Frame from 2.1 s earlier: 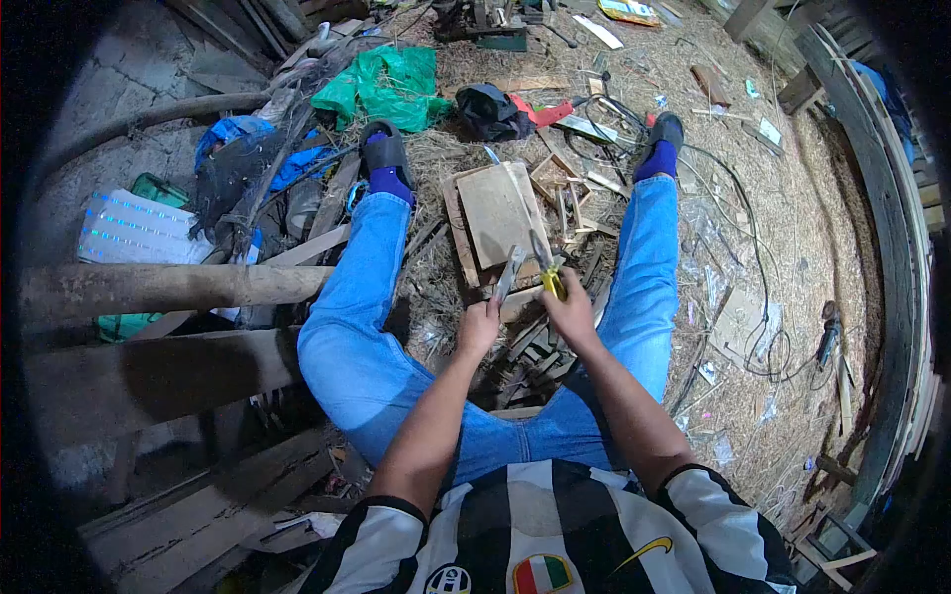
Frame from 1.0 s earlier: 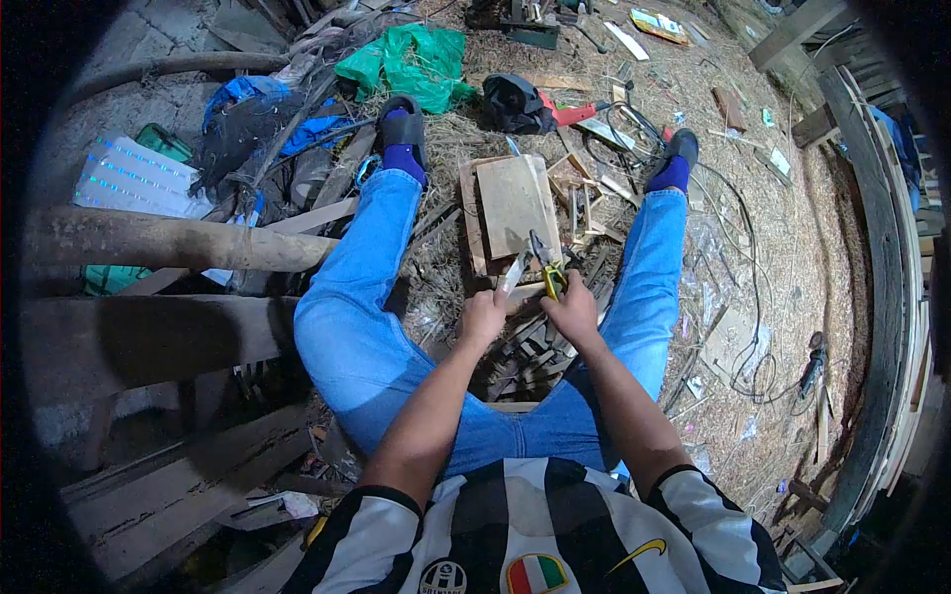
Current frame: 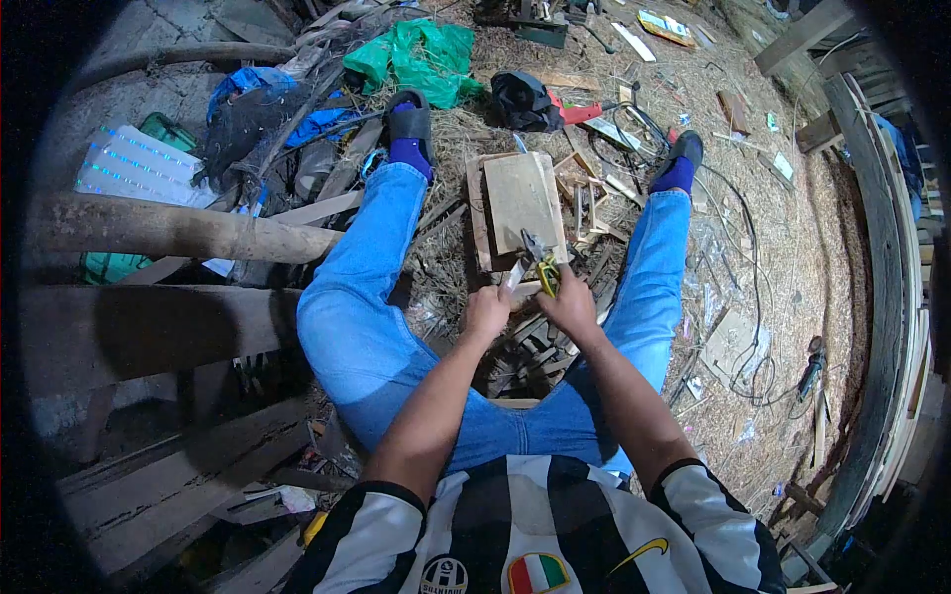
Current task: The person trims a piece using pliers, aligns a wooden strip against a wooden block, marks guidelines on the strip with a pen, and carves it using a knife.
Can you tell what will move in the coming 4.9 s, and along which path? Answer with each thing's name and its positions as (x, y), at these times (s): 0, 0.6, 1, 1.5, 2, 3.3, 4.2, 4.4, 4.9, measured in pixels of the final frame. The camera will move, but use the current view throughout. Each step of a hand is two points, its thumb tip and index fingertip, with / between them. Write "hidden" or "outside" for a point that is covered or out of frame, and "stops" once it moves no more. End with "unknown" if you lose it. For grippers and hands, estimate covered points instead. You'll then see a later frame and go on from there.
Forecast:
yellow-green handled pliers: (542, 264) (549, 258) (548, 258) (540, 270) (553, 256) (539, 263) (563, 270) (567, 264) (542, 270)
long thin wooden strip: (514, 276) (516, 271) (519, 268) (514, 276) (519, 267) (516, 272) (498, 267) (504, 278) (504, 292)
left hand: (508, 282)/(499, 299) (508, 282)/(500, 297) (507, 282)/(499, 296) (509, 280)/(499, 298) (507, 281)/(498, 300) (506, 280)/(496, 297) (508, 260)/(499, 268) (509, 257)/(518, 273) (515, 263)/(529, 275)
right hand: (546, 295)/(560, 270) (548, 288)/(567, 256) (544, 287)/(566, 256) (542, 297)/(563, 267) (542, 286)/(566, 260) (531, 295)/(555, 272) (558, 286)/(557, 279) (556, 283)/(554, 276) (544, 281)/(540, 286)

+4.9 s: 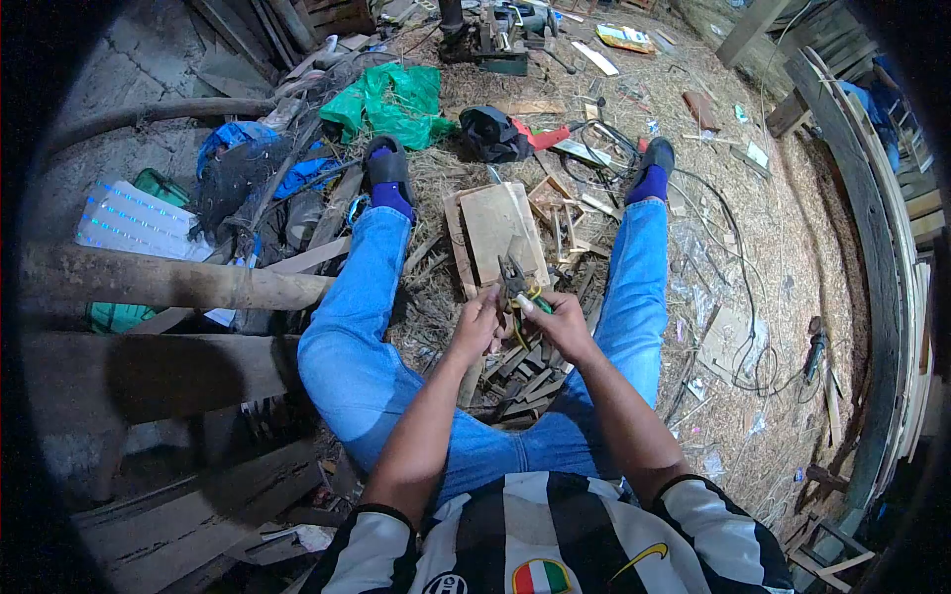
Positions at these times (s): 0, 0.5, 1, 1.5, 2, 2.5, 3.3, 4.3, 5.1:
yellow-green handled pliers: (519, 294) (532, 299) (542, 302) (549, 298) (537, 299) (539, 299) (565, 290) (598, 286) (599, 235)
long thin wooden strip: (487, 319) (495, 317) (505, 317) (508, 320) (515, 311) (512, 323) (530, 360) (548, 299) (480, 232)
left hand: (493, 290)/(510, 301) (499, 295)/(504, 319) (506, 298)/(505, 323) (513, 300)/(515, 322) (510, 303)/(519, 314) (514, 310)/(524, 312) (528, 333)/(540, 373) (527, 306)/(521, 348) (454, 256)/(453, 297)
right hand: (521, 304)/(519, 309) (535, 305)/(535, 314) (546, 307)/(542, 304) (550, 308)/(561, 309) (525, 313)/(527, 322) (514, 310)/(544, 320) (539, 298)/(557, 305) (578, 296)/(577, 299) (588, 224)/(585, 235)

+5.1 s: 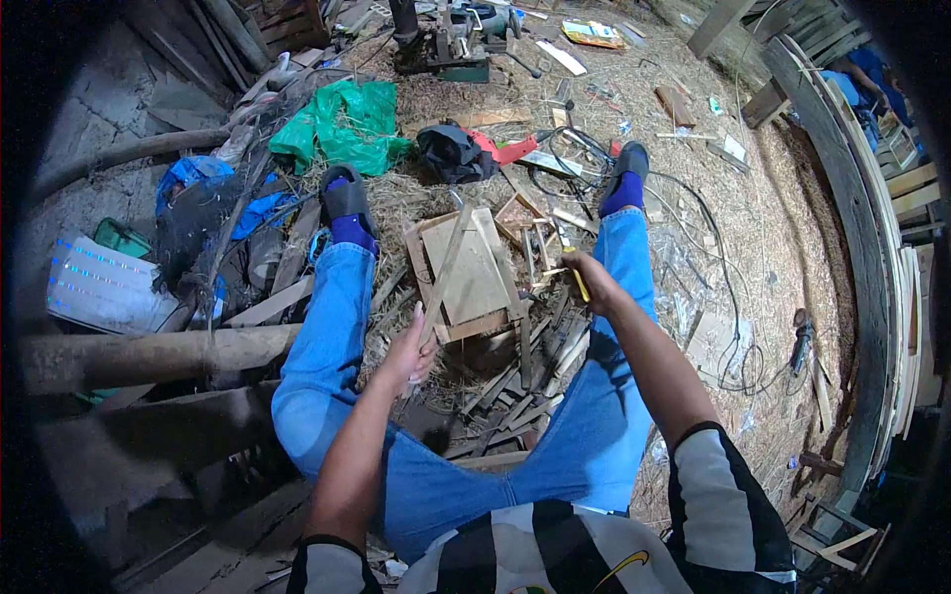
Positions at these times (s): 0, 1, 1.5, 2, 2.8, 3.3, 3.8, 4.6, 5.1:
yellow-green handled pliers: (574, 267) (532, 228) (507, 295) (526, 305) (524, 308) (574, 300) (526, 232) (546, 279) hidden
long thin wooden strip: (444, 279) (454, 270) (473, 292) (484, 350) (495, 362) (436, 303) (455, 294) (451, 305) (453, 314)
left hand: (418, 308)/(422, 352) (430, 303)/(432, 347) (444, 328)/(449, 373) (464, 364)/(463, 408) (481, 371)/(484, 406) (425, 324)/(439, 362) (439, 318)/(462, 358) (442, 321)/(467, 337) (454, 334)/(462, 335)
right hand: (561, 256)/(558, 267) (520, 238)/(532, 242) (490, 329)/(503, 313) (513, 329)/(521, 323) (494, 325)/(516, 329) (554, 299)/(555, 306) (514, 216)/(524, 227) (540, 271)/(545, 271) (548, 327)/(552, 331)

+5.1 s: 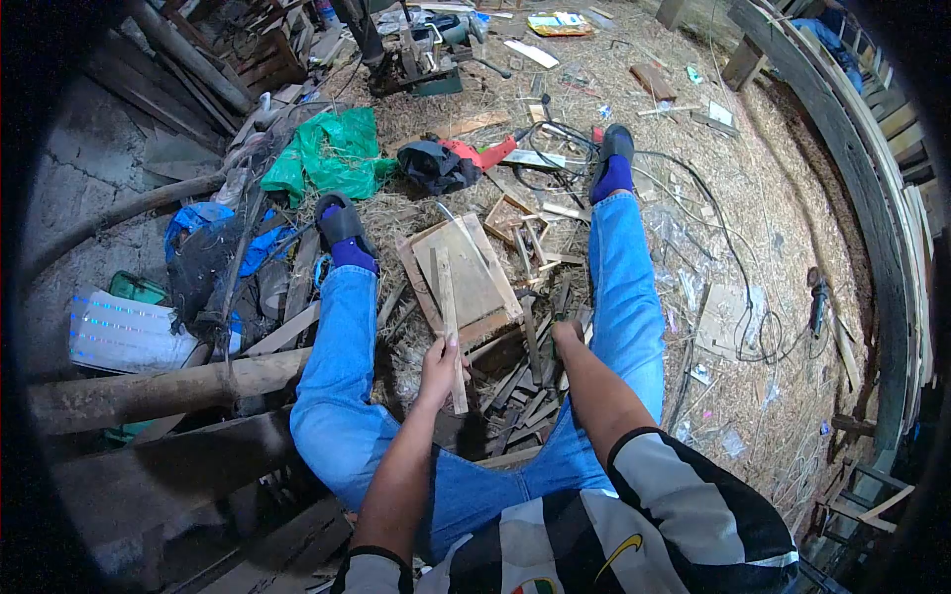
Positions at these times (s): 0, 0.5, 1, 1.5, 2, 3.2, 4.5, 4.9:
long thin wooden strip: (450, 319) (448, 315) (449, 313) (434, 316) (396, 324) (540, 328) (456, 298) (452, 299)
small H-shaped wooden frame: (530, 249) (530, 249) (527, 251) (534, 239) (452, 279) stops
left hand: (452, 338)/(462, 338) (449, 332)/(456, 341) (452, 333)/(456, 339) (446, 329)/(446, 346) (409, 328)/(417, 341) (501, 360)/(489, 363) (454, 325)/(454, 311) (454, 325)/(450, 310)
right hand: (551, 321)/(557, 324) (543, 258)/(552, 258) (534, 257)/(540, 254) (529, 259)/(540, 256) (462, 296)/(469, 282) (537, 313)/(533, 315) (462, 314)/(467, 286) (456, 318)/(458, 289)

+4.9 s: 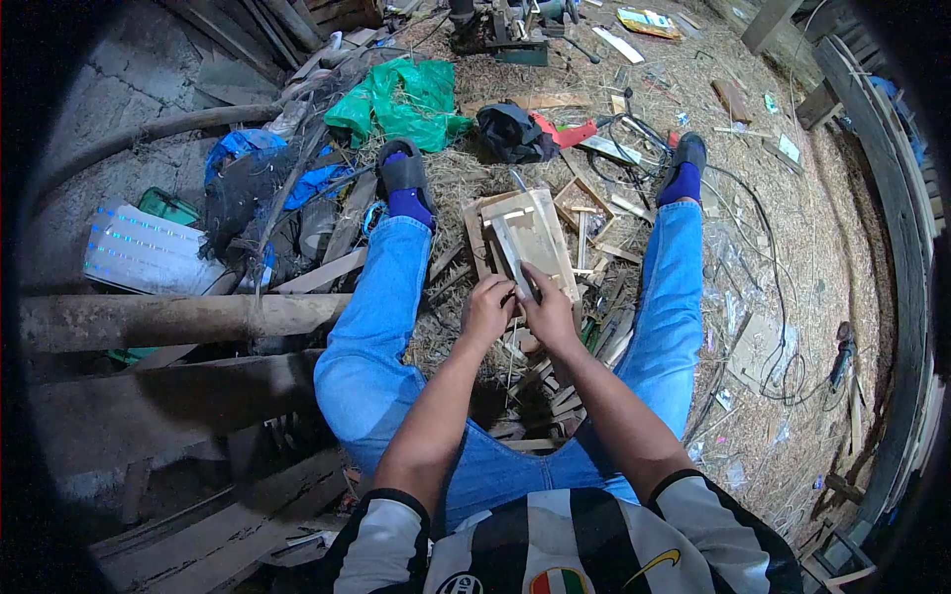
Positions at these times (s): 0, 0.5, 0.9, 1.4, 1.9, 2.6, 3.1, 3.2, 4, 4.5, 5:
long thin wooden strip: (519, 272) (521, 269) (516, 271) (516, 272) (517, 272) (519, 278) (521, 285) (518, 280) (562, 264) (550, 255) (554, 251)
left hand: (513, 299)/(512, 283) (513, 301)/(511, 283) (512, 299)/(512, 284) (511, 300)/(510, 284) (509, 301)/(510, 283) (501, 302)/(506, 279) (502, 291)/(518, 265) (503, 293)/(519, 260) (503, 275)/(513, 246) (478, 277)/(476, 241) (481, 280)/(480, 250)
right hand: (520, 292)/(527, 262) (523, 291)/(529, 262) (519, 293)/(524, 262) (519, 294)/(523, 262) (516, 298)/(524, 264) (509, 309)/(524, 271) (515, 301)/(525, 267) (517, 300)/(526, 270) (542, 278)/(528, 256) (549, 273)/(530, 252) (552, 267)/(544, 244)

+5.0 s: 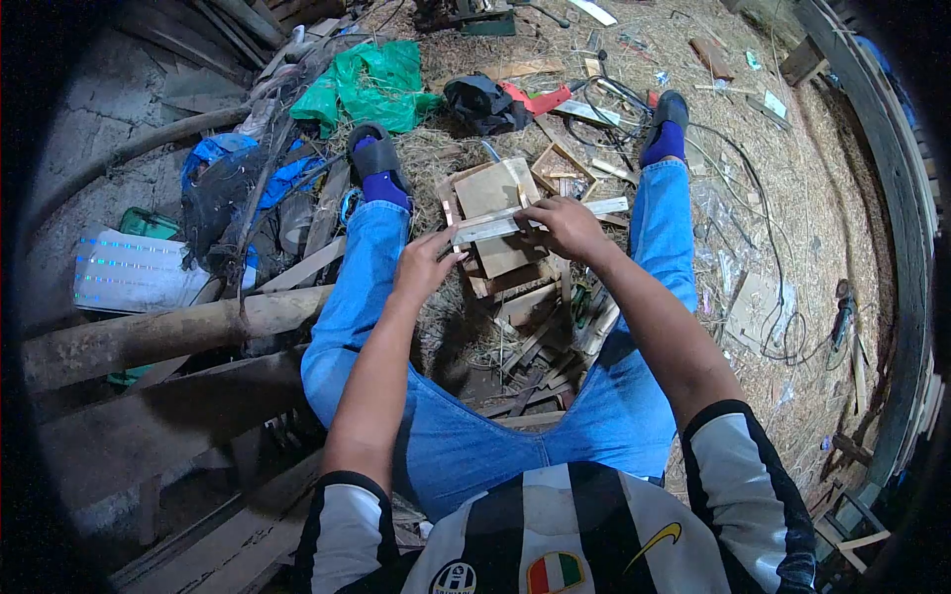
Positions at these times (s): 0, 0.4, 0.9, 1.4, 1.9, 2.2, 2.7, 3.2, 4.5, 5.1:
long thin wooden strip: (532, 220) (536, 222) (537, 216) (539, 215) (543, 219) (547, 223) (550, 226) (545, 230) (553, 193) (547, 192)
small H-shaped wooden frame: (487, 217) (487, 217) (487, 217) (487, 217) (487, 217) (487, 217) (487, 217) (487, 217) (487, 217) (509, 236)
left hand: (459, 257)/(455, 226) (465, 253)/(455, 230) (456, 233)/(460, 231) (462, 237)/(465, 236) (471, 246)/(464, 234) (472, 245)/(468, 238) (474, 250)/(468, 241) (475, 255)/(464, 239) (464, 235)/(462, 228) (474, 232)/(473, 243)
right hand: (531, 236)/(520, 214) (542, 238)/(527, 217) (539, 236)/(530, 210) (545, 234)/(536, 209) (553, 231)/(536, 214) (548, 233)/(538, 216) (544, 234)/(545, 214) (539, 227)/(545, 209) (544, 219)/(551, 207) (536, 214)/(553, 219)

